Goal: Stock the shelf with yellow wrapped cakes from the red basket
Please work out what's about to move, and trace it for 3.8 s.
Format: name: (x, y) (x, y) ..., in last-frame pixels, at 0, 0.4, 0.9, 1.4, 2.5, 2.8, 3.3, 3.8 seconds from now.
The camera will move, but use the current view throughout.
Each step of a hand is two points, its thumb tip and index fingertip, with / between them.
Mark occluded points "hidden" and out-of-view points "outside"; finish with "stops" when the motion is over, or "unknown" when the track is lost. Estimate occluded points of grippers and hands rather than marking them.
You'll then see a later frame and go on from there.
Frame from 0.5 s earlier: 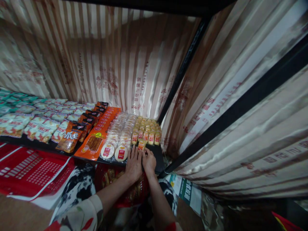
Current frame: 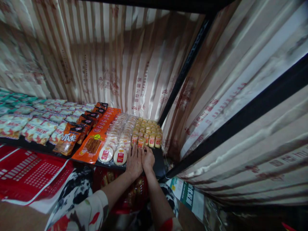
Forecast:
left hand: (141, 158)/(141, 148) (141, 158)/(141, 147) (141, 158)/(141, 147) (142, 158)/(140, 148) (145, 163)/(145, 153) (139, 177)/(140, 163) (123, 172)/(124, 160) (122, 173)/(124, 160)
right hand: (143, 149)/(143, 147) (143, 147)/(143, 146) (143, 147)/(143, 145) (143, 147)/(143, 145) (146, 156)/(143, 152) (141, 163)/(138, 159) (127, 162)/(127, 155) (126, 163)/(127, 156)

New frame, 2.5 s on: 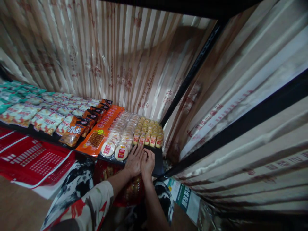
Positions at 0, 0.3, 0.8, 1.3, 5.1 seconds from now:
left hand: (146, 160)/(146, 151) (138, 173)/(140, 160) (123, 167)/(126, 155) (122, 168)/(125, 156) unknown
right hand: (147, 153)/(144, 150) (141, 160)/(139, 156) (128, 158)/(128, 151) (128, 159)/(129, 152) unknown

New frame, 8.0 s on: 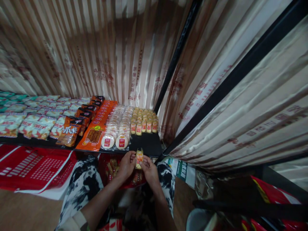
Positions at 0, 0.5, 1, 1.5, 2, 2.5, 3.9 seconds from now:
yellow wrapped cake: (139, 159) (143, 148) (144, 142) (146, 138) (146, 132) (146, 130) (144, 130)
left hand: (135, 159)/(136, 155) (139, 159)/(141, 149) (141, 153)/(144, 143) (141, 149)/(145, 139) (144, 145)/(147, 136) stops
right hand: (139, 161)/(141, 156) (145, 151)/(146, 146) (147, 145)/(147, 140) (148, 140)/(148, 137) (148, 135)/(149, 131) (148, 134)/(148, 130) (148, 135)/(146, 133)

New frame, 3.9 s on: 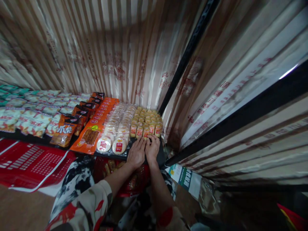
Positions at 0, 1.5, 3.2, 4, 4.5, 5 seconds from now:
yellow wrapped cake: hidden hidden hidden (113, 168) (115, 171) (120, 176)
right hand: (149, 140)/(147, 137) (117, 171)/(115, 172) unknown

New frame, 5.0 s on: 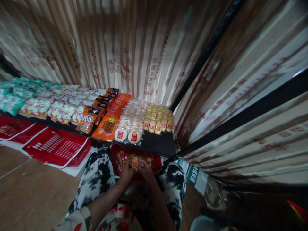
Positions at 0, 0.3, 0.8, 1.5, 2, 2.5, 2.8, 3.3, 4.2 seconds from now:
yellow wrapped cake: (135, 163) (139, 163) (147, 158) (161, 139) (166, 133) (166, 130) stops
left hand: (134, 169)/(134, 160) (138, 170)/(138, 159) (144, 165)/(145, 154) (158, 145)/(160, 137) (165, 138)/(166, 132) (164, 137)/(165, 132) (162, 136)/(163, 132) (163, 137)/(163, 133) (163, 138)/(166, 135)

